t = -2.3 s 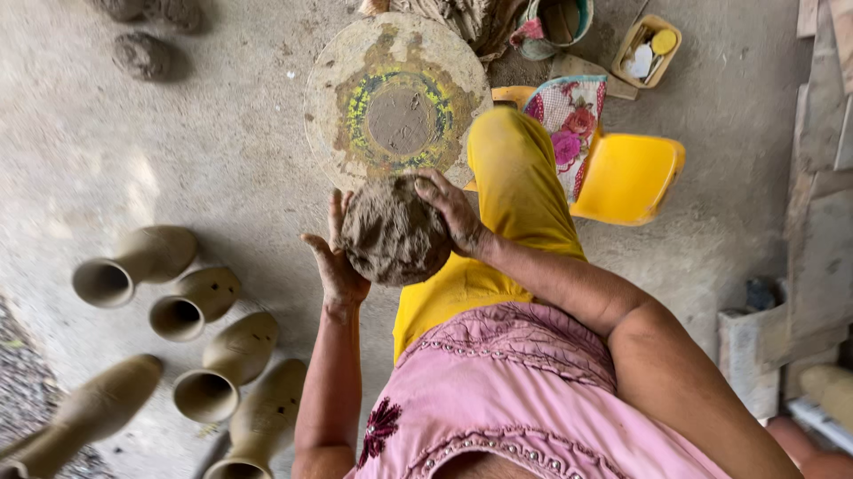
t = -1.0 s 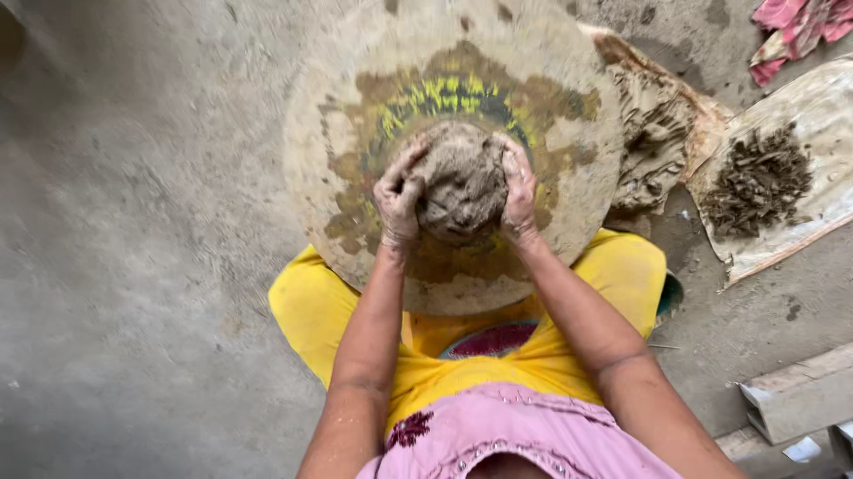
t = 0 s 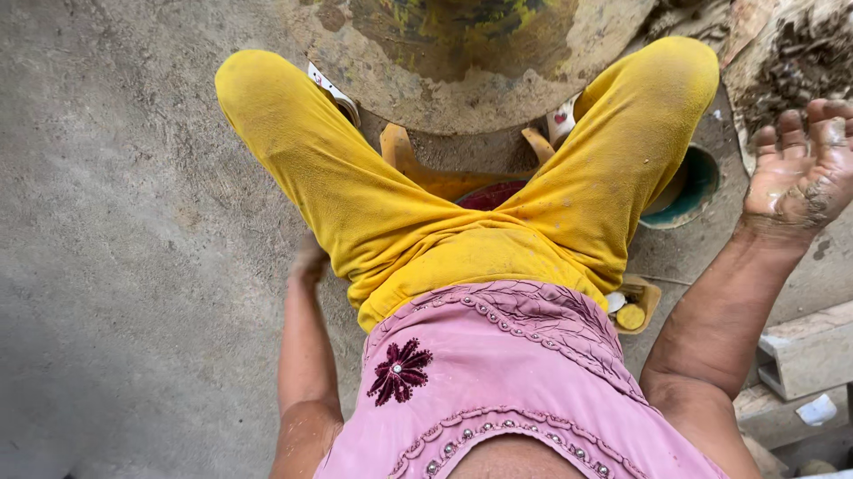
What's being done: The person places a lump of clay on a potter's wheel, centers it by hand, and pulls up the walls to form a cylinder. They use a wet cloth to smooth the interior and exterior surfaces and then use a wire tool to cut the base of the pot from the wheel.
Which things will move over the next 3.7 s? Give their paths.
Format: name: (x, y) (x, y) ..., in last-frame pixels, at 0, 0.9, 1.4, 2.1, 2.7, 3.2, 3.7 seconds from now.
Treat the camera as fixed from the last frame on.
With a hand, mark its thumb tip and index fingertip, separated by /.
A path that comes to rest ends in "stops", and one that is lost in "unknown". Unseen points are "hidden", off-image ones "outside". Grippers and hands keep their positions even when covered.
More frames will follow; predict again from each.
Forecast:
yellow plastic chair: (446, 180) (452, 246) (430, 186) (430, 212) (433, 193) stops
left hand: (332, 221)/(340, 218) (345, 168)/(350, 168) (342, 195)/(346, 193) (323, 187)/(324, 187) (138, 28)/outside outside outside
right hand: (834, 123)/(838, 112) (571, 219)/(568, 218) (553, 196)/(552, 190) (559, 214)/(557, 205) (828, 183)/(830, 170) outside outside

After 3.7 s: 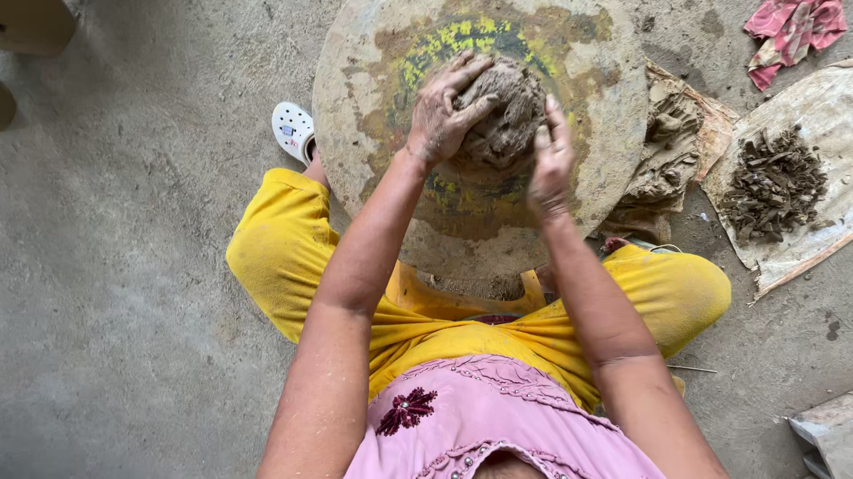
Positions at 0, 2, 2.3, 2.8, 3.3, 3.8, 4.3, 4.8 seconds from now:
large lump of clay: (498, 113) (499, 121) (499, 121) (499, 121) (495, 130) (502, 129) (496, 132) (497, 122)
round potter's wheel: (481, 126) (491, 126) (482, 120) (486, 113) (485, 122) (492, 111) (483, 119) (485, 112)
left hand: (496, 103)/(486, 60) (498, 314)/(491, 272) (390, 190)/(366, 165) (367, 228)/(353, 226) (360, 219)/(355, 210) (356, 189)/(328, 187) (405, 241)/(380, 237) (402, 244)/(380, 235)

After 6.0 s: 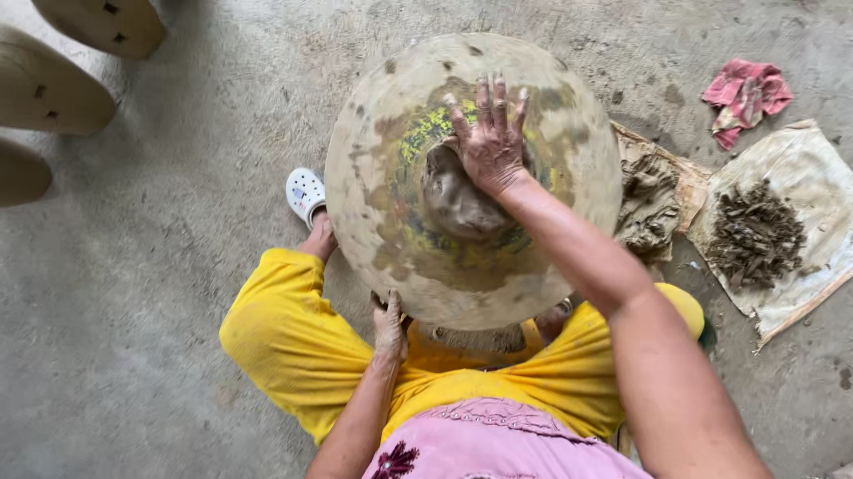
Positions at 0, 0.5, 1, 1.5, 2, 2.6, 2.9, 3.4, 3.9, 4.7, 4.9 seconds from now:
large lump of clay: (471, 189) (475, 173) (466, 151) (463, 160) (466, 159) (464, 161) (466, 162) (462, 162) stops
round potter's wheel: (473, 181) (468, 178) (473, 163) (469, 169) stops
left hand: (394, 290)/(378, 282) (342, 208)/(317, 191) (373, 221)/(329, 216) (347, 192)/(317, 181) (368, 226)/(331, 224) (359, 239)/(339, 237) (365, 229)/(326, 235) (370, 250)/(349, 250) (347, 215)/(330, 216) (353, 238)/(344, 241) (365, 257)/(353, 260)
right hand: (446, 128)/(454, 86) (500, 111)/(553, 84) (474, 152)/(509, 96) (478, 160)/(499, 103) (496, 141)/(485, 86) (491, 140)/(488, 102) (496, 155)/(492, 94) (488, 141)/(485, 101) (472, 158)/(495, 91) (468, 161)/(489, 88) (478, 154)/(480, 102)

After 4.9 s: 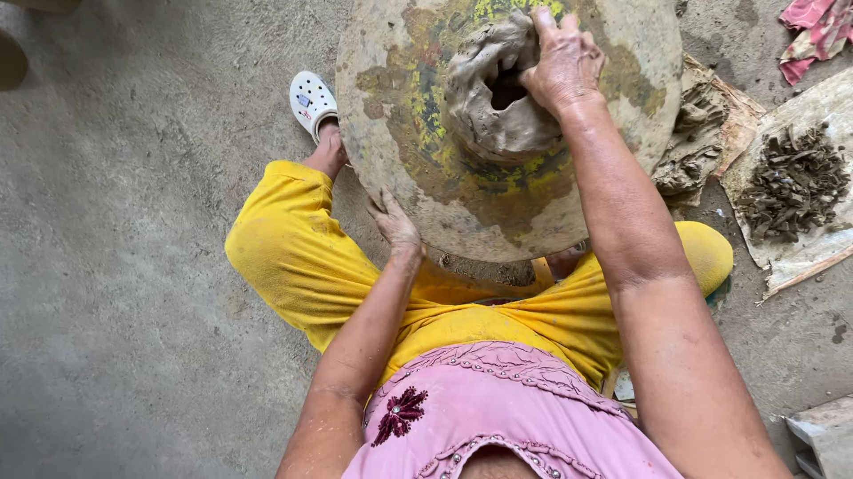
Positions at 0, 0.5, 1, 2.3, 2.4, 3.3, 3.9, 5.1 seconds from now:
large lump of clay: (504, 89) (507, 90) (507, 92) (506, 96) (507, 98) (512, 99) (516, 102) (507, 95)
left hand: (385, 190)/(371, 191) (386, 192)/(375, 195) (429, 228)/(415, 229) (414, 220)/(409, 225) (438, 234)/(435, 239) (490, 251)/(448, 258) (480, 247)/(430, 258) (448, 235)/(404, 228)
right hand: (527, 80)/(541, 10) (516, 99)/outside (533, 59)/(536, 20) (531, 80)/(536, 12) (534, 67)/(530, 19) (536, 60)/(534, 22) (537, 88)/(560, 12) (531, 99)/(530, 10)

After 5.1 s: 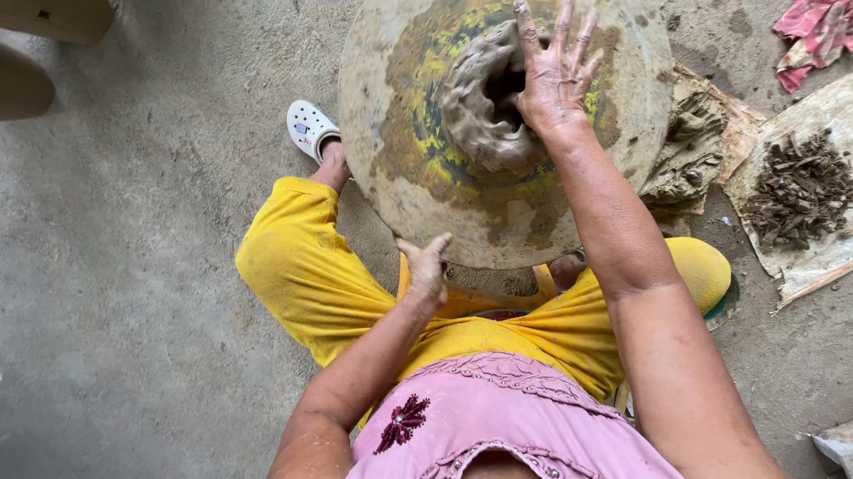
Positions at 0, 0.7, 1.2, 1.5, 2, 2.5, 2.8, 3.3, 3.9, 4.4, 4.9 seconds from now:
left hand: (445, 234)/(403, 229) (519, 289)/(528, 282) (442, 184)/(428, 161) (371, 117)/(314, 113) (503, 282)/(499, 274) (508, 287)/(504, 271) (509, 289)/(505, 274) (488, 241)/(494, 234) (419, 207)/(381, 210) (390, 204)/(374, 204) (388, 186)/(356, 188)
right hand: (522, 101)/(518, 16) (541, 92)/(540, 10) (581, 55)/(599, 22) (571, 134)/(565, 120) (554, 143)/(562, 122) (553, 143)/(558, 124) (550, 145)/(557, 125) (544, 148)/(554, 131) (554, 145)/(558, 131) (558, 151)/(560, 132) (556, 153)/(556, 134)

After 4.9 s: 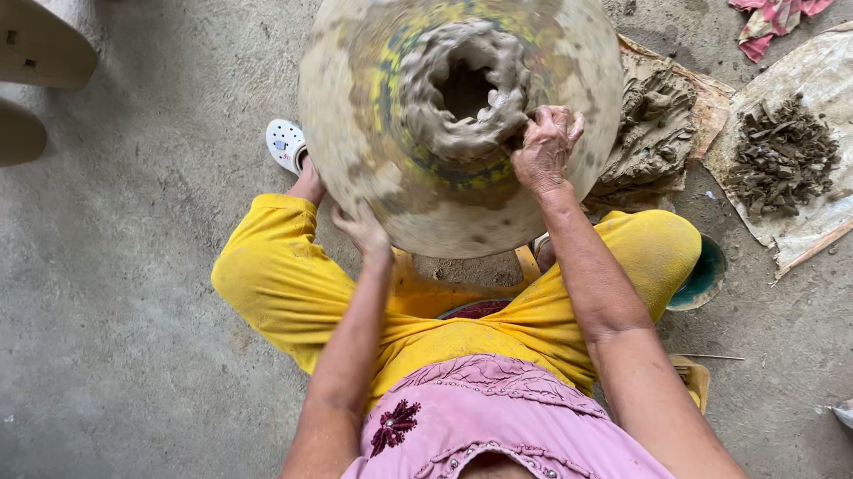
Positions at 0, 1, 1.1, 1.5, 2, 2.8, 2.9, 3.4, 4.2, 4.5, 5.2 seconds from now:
large lump of clay: (465, 90) (461, 89) (460, 89) (459, 93) (463, 91) (496, 101) stops
round potter's wheel: (460, 102) (459, 103) (458, 102) (456, 105) (458, 102) (480, 107) (480, 107) (480, 107) (480, 107) (480, 107) (415, 107)
small scrap of clay: hidden hidden hidden hidden hidden (659, 147) (754, 171) (714, 214) hidden hidden hidden
left hand: (364, 196)/(336, 201) (319, 147)/(286, 155) (331, 158)/(301, 164) (479, 293)/(474, 275) (486, 293)/(485, 272) (474, 290)/(475, 267) (474, 295)/(477, 274) (460, 302)/(463, 280) (446, 302)/(444, 285) (449, 300)/(445, 283) (295, 126)/(233, 81)
right hand: (523, 143)/(521, 125) (522, 149)/(521, 130) (521, 148)/(522, 129) (519, 152)/(520, 134) (517, 152)/(523, 139) (657, 140)/(672, 117) (818, 150)/(812, 130) (694, 215)/(742, 198) (607, 270)/(613, 269) (610, 268)/(618, 271) (583, 157)/(576, 121)

